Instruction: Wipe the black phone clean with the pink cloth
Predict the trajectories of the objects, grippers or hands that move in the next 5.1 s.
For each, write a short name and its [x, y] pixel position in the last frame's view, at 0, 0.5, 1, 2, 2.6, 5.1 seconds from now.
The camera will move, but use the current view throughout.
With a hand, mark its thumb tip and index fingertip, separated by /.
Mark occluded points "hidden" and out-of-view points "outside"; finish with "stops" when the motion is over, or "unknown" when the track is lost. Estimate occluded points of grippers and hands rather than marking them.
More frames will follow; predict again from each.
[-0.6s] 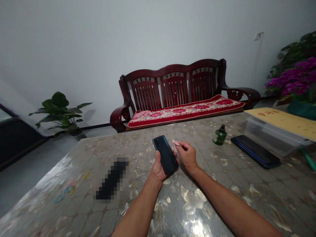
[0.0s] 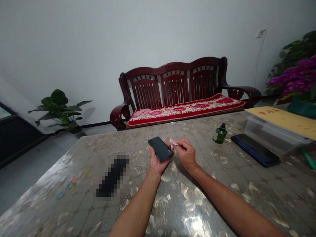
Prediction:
small pink cloth: [173, 143] [166, 151] [173, 144] [174, 145] [172, 144] [176, 144]
right hand: [175, 144]/[172, 143] [170, 153]/[163, 152] [174, 144]/[172, 144] [174, 144]/[172, 144] [173, 145]/[171, 145] [177, 145]/[174, 144]

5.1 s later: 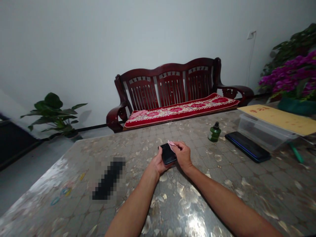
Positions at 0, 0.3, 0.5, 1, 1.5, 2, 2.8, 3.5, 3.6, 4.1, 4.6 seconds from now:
black smartphone: hidden hidden [166, 155] [165, 157] [165, 156] [164, 157] [161, 159] [161, 158] [162, 158] [163, 160] [164, 162]
small pink cloth: [171, 144] [171, 146] [170, 149] [165, 161] [164, 164] [170, 152] [163, 153] [160, 162] [163, 161] [160, 155] [161, 158]
right hand: [172, 145]/[170, 144] [171, 146]/[170, 146] [169, 148]/[169, 149] [166, 161]/[163, 162] [166, 165]/[162, 166] [168, 152]/[168, 153] [165, 153]/[164, 155] [159, 162]/[157, 162] [162, 154]/[160, 155] [174, 150]/[168, 149] [174, 152]/[171, 154]

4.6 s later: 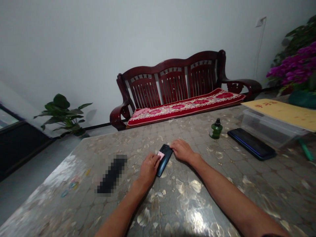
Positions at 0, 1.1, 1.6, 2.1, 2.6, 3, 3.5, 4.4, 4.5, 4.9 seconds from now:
black smartphone: [164, 159] [160, 154] [159, 155] [159, 154] [159, 154] [159, 155] [160, 155] [156, 156] stops
small pink cloth: [160, 155] [156, 152] [156, 152] [154, 152] [156, 151] [154, 151] [161, 155] [154, 159] [153, 156] [155, 154]
left hand: [159, 160]/[161, 159] [153, 157]/[156, 154] [153, 157]/[156, 154] [151, 157]/[155, 155] [152, 156]/[156, 155] [150, 155]/[155, 154] [155, 157]/[160, 157] [150, 168]/[151, 153] [150, 167]/[152, 153] [150, 166]/[155, 152]
right hand: [174, 149]/[171, 151] [168, 156]/[162, 149] [168, 157]/[161, 151] [168, 156]/[159, 149] [169, 156]/[160, 148] [168, 156]/[160, 149] [169, 156]/[159, 148] [158, 156]/[157, 157] [159, 155]/[158, 156] [160, 154]/[159, 155]

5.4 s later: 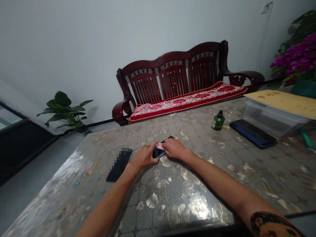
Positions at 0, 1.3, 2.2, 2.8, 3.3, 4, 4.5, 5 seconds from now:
small pink cloth: [160, 146] [173, 140] stops
left hand: [157, 158]/[158, 143] [169, 153]/[166, 143] [169, 151]/[167, 143] [169, 151]/[167, 141] [159, 160]/[160, 146] [158, 158]/[161, 143] [159, 159]/[161, 145] [168, 151]/[165, 143]
right hand: [165, 148]/[164, 149] [178, 143]/[176, 143] [177, 143]/[175, 143] stops

